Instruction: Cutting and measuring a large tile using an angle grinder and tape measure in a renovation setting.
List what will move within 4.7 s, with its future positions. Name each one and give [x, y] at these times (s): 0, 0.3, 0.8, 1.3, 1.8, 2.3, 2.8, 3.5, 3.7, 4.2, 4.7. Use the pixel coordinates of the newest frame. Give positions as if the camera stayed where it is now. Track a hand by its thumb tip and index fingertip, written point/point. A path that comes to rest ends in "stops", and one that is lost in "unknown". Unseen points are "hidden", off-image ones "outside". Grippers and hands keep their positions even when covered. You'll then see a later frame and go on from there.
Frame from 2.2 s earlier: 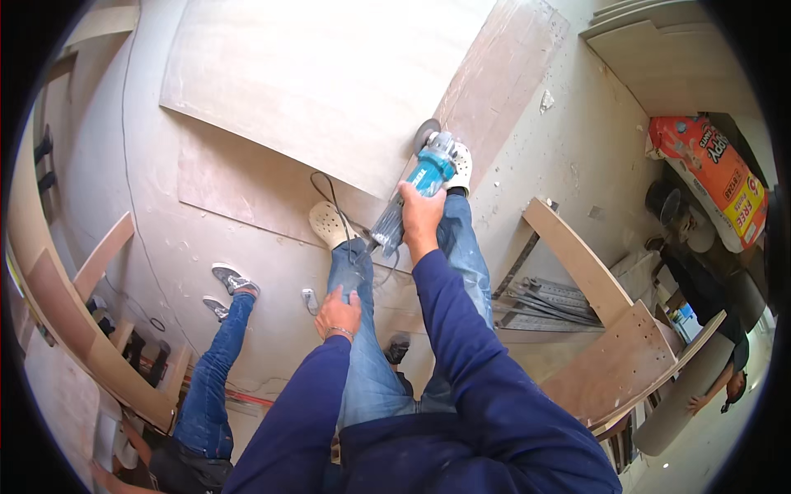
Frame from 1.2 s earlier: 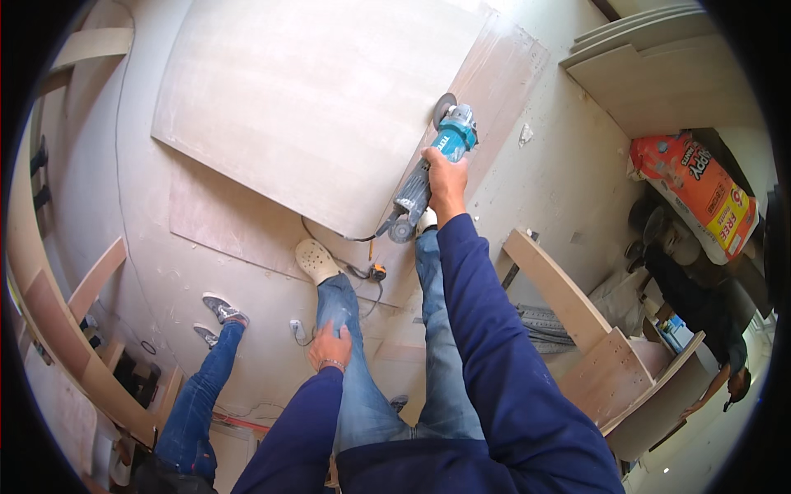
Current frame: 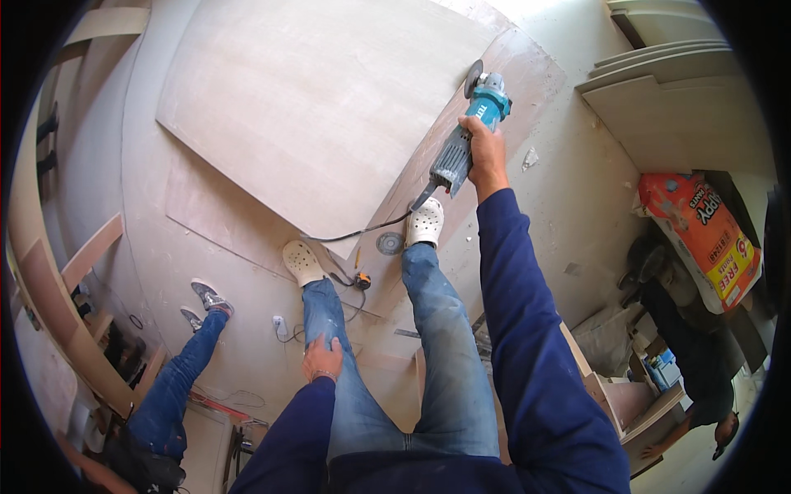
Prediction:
teal angle grinder: [471, 128] [423, 194] [382, 266] [354, 297] [353, 306] [352, 294] [368, 276] [352, 305] [359, 290] [356, 289] [401, 229]
left hand: [335, 342]/[322, 335] [331, 343]/[319, 337] [309, 343]/[300, 334] [301, 351]/[292, 341] stops
right hand: [465, 118]/[471, 120] [416, 186]/[424, 186] [371, 263]/[379, 258] [342, 296]/[355, 292] [340, 306]/[356, 303] [339, 292]/[357, 291] [357, 272]/[378, 268] [341, 304]/[350, 300] [349, 288]/[360, 282] [344, 285]/[359, 281] [394, 222]/[401, 220]

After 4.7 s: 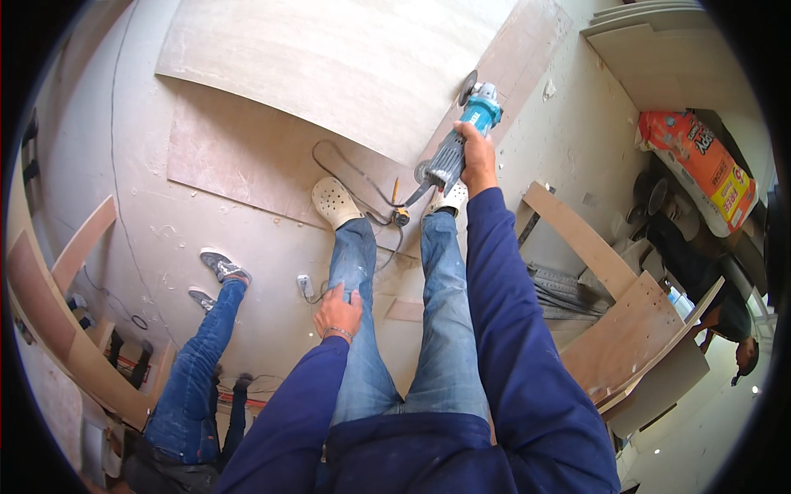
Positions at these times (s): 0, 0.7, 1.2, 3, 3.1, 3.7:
teal angle grinder: [465, 133] [464, 131] [476, 109] [438, 213] [440, 211] [471, 192]
right hand: [459, 125]/[461, 126] [456, 125]/[461, 128] [469, 101]/[473, 102] [432, 201]/[434, 203] [435, 201]/[437, 203] [466, 180]/[462, 184]

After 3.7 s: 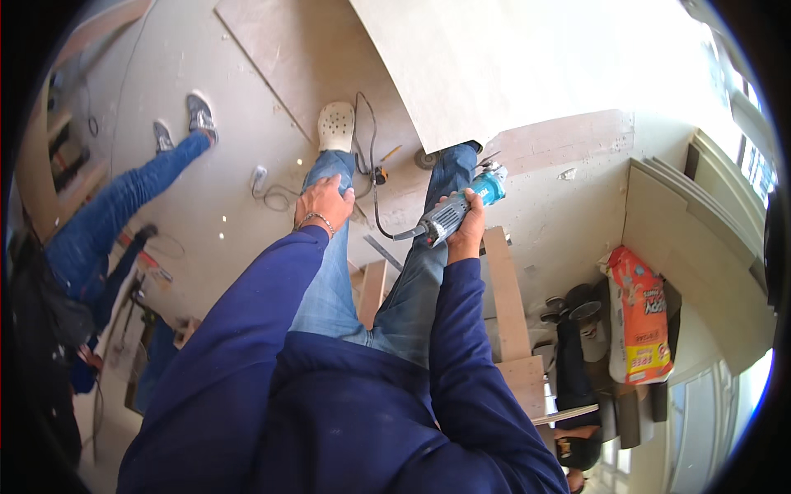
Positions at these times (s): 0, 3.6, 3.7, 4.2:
teal angle grinder: [465, 204] [417, 408] [413, 399] [517, 278]
left hand: [348, 192]/[336, 178] [433, 426]/[436, 379] [434, 419]/[435, 373] [362, 314]/[354, 305]
right hand: [468, 192]/[462, 192] [403, 403]/[408, 380] [396, 392]/[399, 371] [495, 276]/[490, 260]

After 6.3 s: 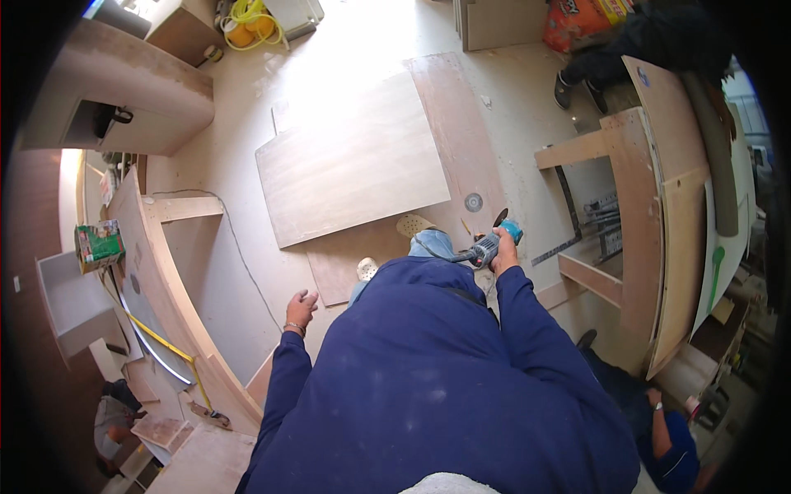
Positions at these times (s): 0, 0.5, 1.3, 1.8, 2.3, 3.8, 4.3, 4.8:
teal angle grinder: [496, 242] [484, 319] [517, 201] [498, 200] [468, 190] [451, 127] [451, 124] [438, 91]
left hand: [317, 296]/[308, 294] [309, 294]/[301, 287] [503, 262]/[492, 228] [483, 251]/[473, 229] [403, 255]/[375, 245] stops
right hand: [493, 229]/[493, 234] [490, 306]/[486, 309] [518, 191]/[508, 189] [494, 192]/[491, 197] [463, 188]/[468, 191] [444, 125]/[451, 128] [445, 123]/[450, 126] [430, 88]/[437, 93]

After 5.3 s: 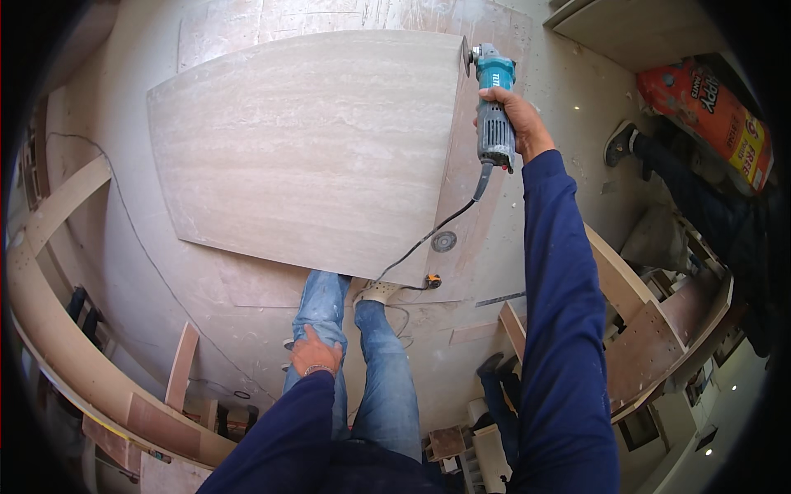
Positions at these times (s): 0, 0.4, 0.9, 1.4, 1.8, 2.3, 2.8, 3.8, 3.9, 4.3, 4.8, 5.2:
teal angle grinder: [494, 105] [482, 160] [480, 155] [486, 117] [471, 193] [442, 305] [443, 290] [437, 324] [438, 321] [438, 319] [438, 309] [434, 318]
right hand: [482, 91]/[485, 102] [474, 150]/[476, 155] [471, 147]/[477, 147] [474, 107]/[480, 112] [461, 187]/[468, 185] [434, 305]/[439, 298] [435, 289]/[441, 281] [431, 322]/[434, 316] [432, 319]/[435, 314] [431, 316]/[434, 310] [432, 309]/[436, 304] [428, 316]/[432, 311]

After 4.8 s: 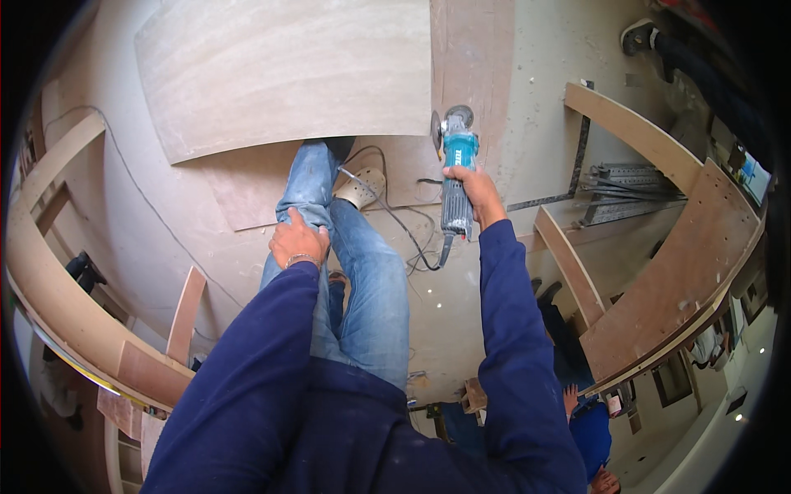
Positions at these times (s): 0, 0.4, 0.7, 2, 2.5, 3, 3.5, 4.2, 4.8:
teal angle grinder: [457, 174] [453, 187] [453, 180] [452, 139] [451, 161] [462, 25] outside outside [467, 25]
right hand: [448, 172]/[454, 170] [444, 182]/[450, 180] [442, 178]/[449, 175] [441, 139]/[454, 136] [437, 156]/[447, 155] [447, 20]/[460, 24] outside unknown

